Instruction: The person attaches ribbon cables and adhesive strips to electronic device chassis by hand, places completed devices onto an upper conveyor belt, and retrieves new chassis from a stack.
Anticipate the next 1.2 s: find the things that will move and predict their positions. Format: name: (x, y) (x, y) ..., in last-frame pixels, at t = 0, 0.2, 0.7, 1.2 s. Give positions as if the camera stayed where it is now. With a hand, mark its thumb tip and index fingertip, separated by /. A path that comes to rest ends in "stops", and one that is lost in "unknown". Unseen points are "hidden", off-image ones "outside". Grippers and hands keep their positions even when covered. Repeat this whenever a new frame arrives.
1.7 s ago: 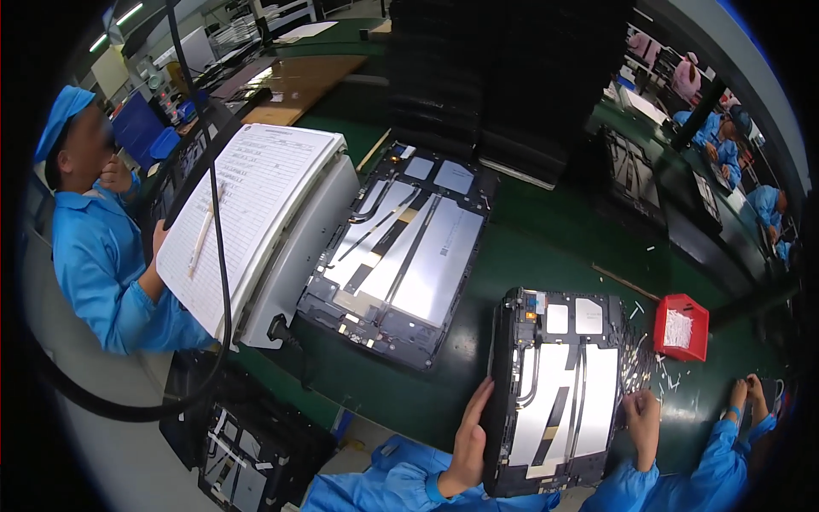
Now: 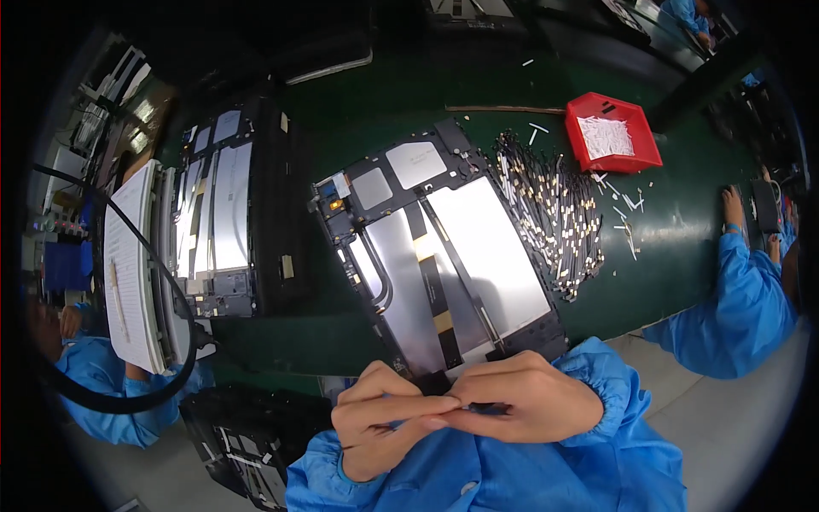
thin black ribbon cable: (486, 408) (489, 395) (510, 341) (449, 293)
left hand: (455, 419)/(450, 395) (413, 410)/(405, 370) (371, 441)/(401, 383) (390, 379)/(384, 368)
right hand: (454, 420)/(450, 406) (456, 410)/(450, 393) (460, 364)/(471, 351) (438, 383)/(437, 358)

